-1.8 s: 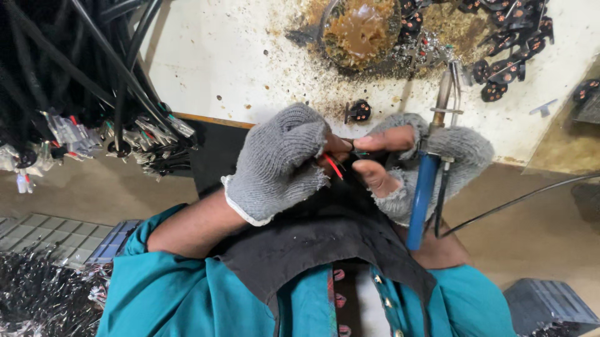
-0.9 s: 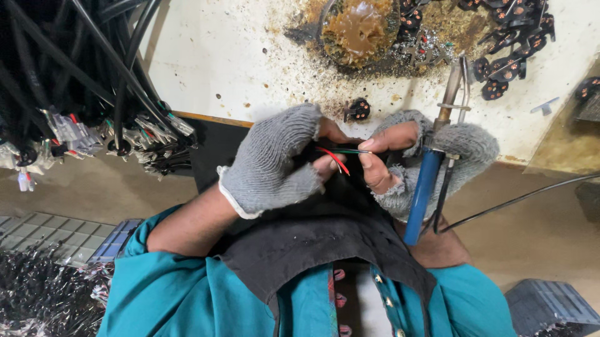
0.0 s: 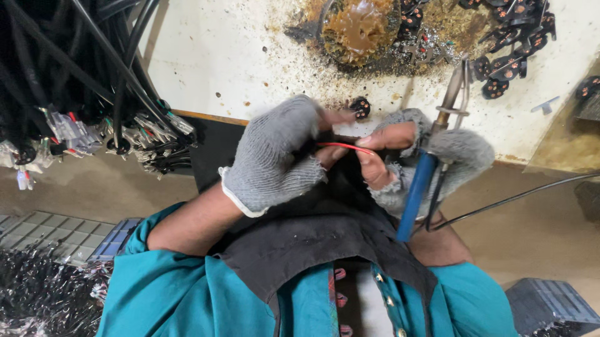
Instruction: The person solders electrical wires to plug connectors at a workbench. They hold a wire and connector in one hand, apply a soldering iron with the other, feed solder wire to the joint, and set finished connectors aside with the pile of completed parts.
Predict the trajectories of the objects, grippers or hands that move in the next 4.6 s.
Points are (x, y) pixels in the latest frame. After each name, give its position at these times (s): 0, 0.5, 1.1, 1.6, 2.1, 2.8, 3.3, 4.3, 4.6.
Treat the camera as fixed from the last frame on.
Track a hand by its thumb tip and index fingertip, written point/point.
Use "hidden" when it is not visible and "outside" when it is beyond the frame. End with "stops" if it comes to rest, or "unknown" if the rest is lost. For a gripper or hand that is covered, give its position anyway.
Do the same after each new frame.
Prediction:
blue-handled soldering iron: (431, 152) (430, 151) (429, 147) (453, 139) (410, 141) (414, 168) (396, 182) (384, 181) (393, 184)
black cable with red and green wires: (323, 145) (322, 147) (322, 149) (277, 102) (288, 57) (324, 136) (330, 136) stops
left hand: (343, 150)/(324, 136) (334, 160)/(328, 144) (329, 167)/(318, 135) (316, 91)/(296, 96) (322, 50)/(302, 54) (341, 137)/(338, 122) (346, 133)/(335, 120) (346, 138)/(335, 120) (348, 133)/(337, 120)
right hand: (360, 151)/(374, 139) (364, 150)/(373, 142) (374, 149)/(381, 142) (390, 122)/(406, 120) (363, 123)/(371, 118) (377, 187)/(398, 147) (374, 177)/(392, 168) (369, 167)/(377, 182) (371, 185)/(377, 170)

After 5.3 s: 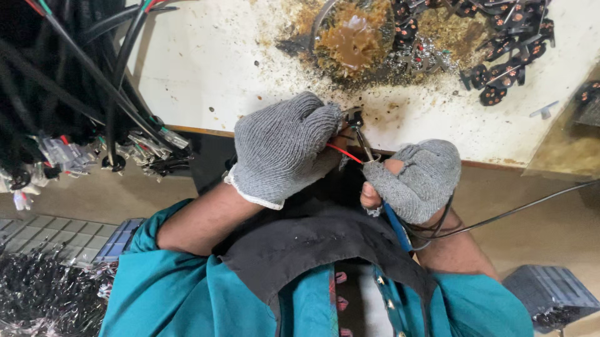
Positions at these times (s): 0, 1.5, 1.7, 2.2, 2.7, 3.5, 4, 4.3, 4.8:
blue-handled soldering iron: (380, 183) (428, 156) (427, 164) (424, 157) (428, 159) (434, 167) (470, 146) (456, 152) (452, 155)
black cable with red and green wires: (329, 143) (323, 132) (324, 140) (328, 146) (327, 146) (329, 154) (264, 82) (273, 60) (281, 62)
black plug connector: (353, 117) (352, 114) (354, 112) (358, 117) (357, 110) (359, 111) (269, 2) outside outside
left hand: (345, 143)/(337, 124) (323, 149)/(322, 130) (332, 153)/(328, 134) (342, 155)/(336, 146) (342, 155)/(342, 141) (341, 169)/(335, 147) (297, 81)/(274, 88) (310, 67)/(288, 68) (310, 68)/(291, 69)
right hand: (365, 182)/(372, 182) (374, 136)/(373, 122) (357, 162)/(373, 140) (374, 150)/(373, 148) (366, 147)/(369, 150) (363, 155)/(374, 150) (397, 134)/(409, 127) (380, 127)/(390, 124) (391, 128)/(398, 133)

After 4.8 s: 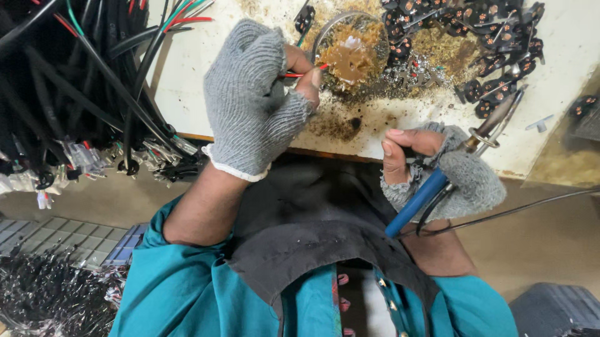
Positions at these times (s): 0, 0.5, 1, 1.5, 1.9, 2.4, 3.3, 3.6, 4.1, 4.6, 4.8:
blue-handled soldering iron: (450, 167) (422, 182) (391, 163) (394, 153) (392, 155) (392, 192) (381, 191) (387, 194) stops
black cable with red and green wires: (286, 77) (288, 159) (335, 166) (337, 131) (337, 129) (338, 128) stops
black plug connector: (304, 19) (333, 138) (355, 159) (348, 126) (348, 124) (351, 124) stops
left hand: (312, 82)/(294, 83) (312, 183)/(301, 172) (330, 210)/(323, 192) (335, 133)/(330, 121) (340, 131)/(334, 123) (340, 137)/(330, 127) (338, 143)/(338, 124) (341, 139)/(335, 124) (340, 139)/(337, 123) (336, 148)/(337, 122) (337, 144)/(338, 121)
right hand: (392, 139)/(398, 144) (358, 161)/(379, 141) (361, 152)/(353, 142) (355, 139)/(372, 142) (354, 129)/(364, 119) (366, 184)/(377, 168) (368, 174)/(378, 194) (375, 176)/(385, 174) (366, 187)/(371, 174) stops

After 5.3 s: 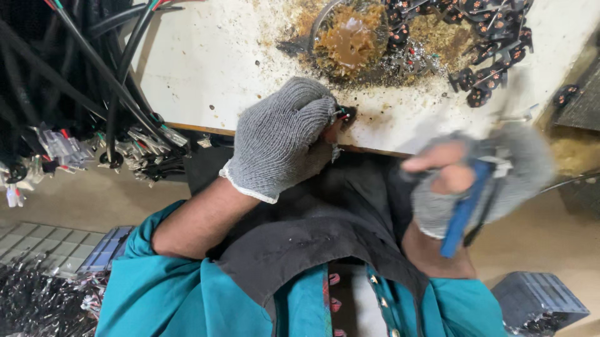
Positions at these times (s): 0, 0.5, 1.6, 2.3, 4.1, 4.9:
blue-handled soldering iron: (483, 173) (497, 153) (375, 167) (404, 131) (405, 130) (399, 137)
black cable with red and green wires: (334, 117) (332, 116) (336, 114) (328, 123) hidden outside
black plug connector: hidden (440, 98) (376, 107) (369, 91) hidden (355, 105)
left hand: (333, 129)/(324, 119) (335, 124)/(325, 118) (333, 127)/(330, 110) (330, 138)/(326, 117) (448, 52)/(473, 2) (28, 69)/outside
right hand: (431, 148)/(469, 147) (442, 97)/(513, 110) (359, 155)/(376, 131) (375, 99)/(381, 101) (398, 105)/(394, 92) (357, 117)/(369, 100)

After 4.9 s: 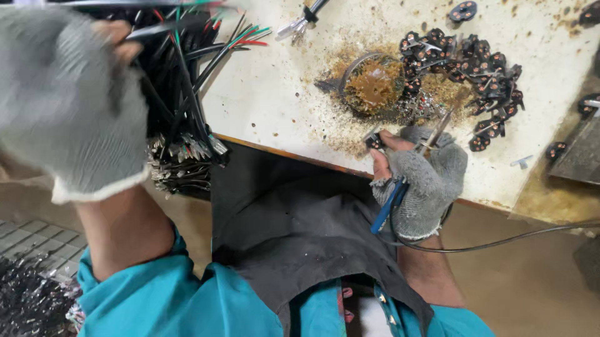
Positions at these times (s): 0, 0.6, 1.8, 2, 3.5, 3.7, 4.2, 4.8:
blue-handled soldering iron: (411, 173) (458, 212) (427, 208) (427, 211) (423, 190) (422, 191) (439, 176) (405, 177)
black cable with red and green wires: (155, 32) (355, 193) (345, 202) (346, 204) (337, 184) (336, 185) (305, 105) (312, 140)
left hand: (125, 82)/(110, 61) (313, 196)/(310, 187) (343, 214)/(346, 201) (348, 203)/(345, 205) (339, 192)/(341, 182) (343, 194)/(336, 182) (330, 110)/(318, 103) (332, 145)/(325, 137)
right hand: (375, 152)/(387, 139) (385, 203)/(393, 185) (362, 208)/(370, 199) (361, 213)/(370, 205) (362, 194)/(370, 188) (359, 195)/(369, 188) (388, 156)/(403, 161) (358, 159)/(376, 160)

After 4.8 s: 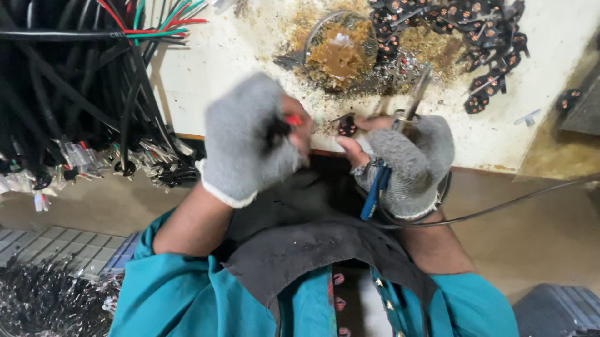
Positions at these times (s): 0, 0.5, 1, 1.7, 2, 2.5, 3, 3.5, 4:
blue-handled soldering iron: (394, 150) (400, 192) (388, 191) (382, 190) (390, 195) (378, 192) (382, 195) (418, 144) (427, 158)
black plug connector: (347, 125) (346, 125) (347, 126) (348, 127) (347, 127) (348, 127) (349, 127) (348, 121) (329, 109)
black cable with red and green wires: (283, 124) (326, 138) (333, 139) (333, 140) (333, 139) (334, 140) (336, 141) (337, 141) (319, 154)
left hand: (307, 126)/(297, 119) (327, 154)/(330, 135) (334, 150)/(335, 127) (334, 156)/(331, 127) (334, 152)/(335, 125) (337, 154)/(335, 124) (335, 154)/(336, 124) (339, 149)/(335, 127) (343, 167)/(344, 143)
right hand: (340, 135)/(360, 134) (368, 198)/(381, 170) (361, 188)/(367, 171) (365, 170)/(375, 191) (368, 191)/(375, 173) (359, 184)/(375, 199) (366, 178)/(379, 176) (359, 153)/(378, 145) (355, 154)/(356, 149)

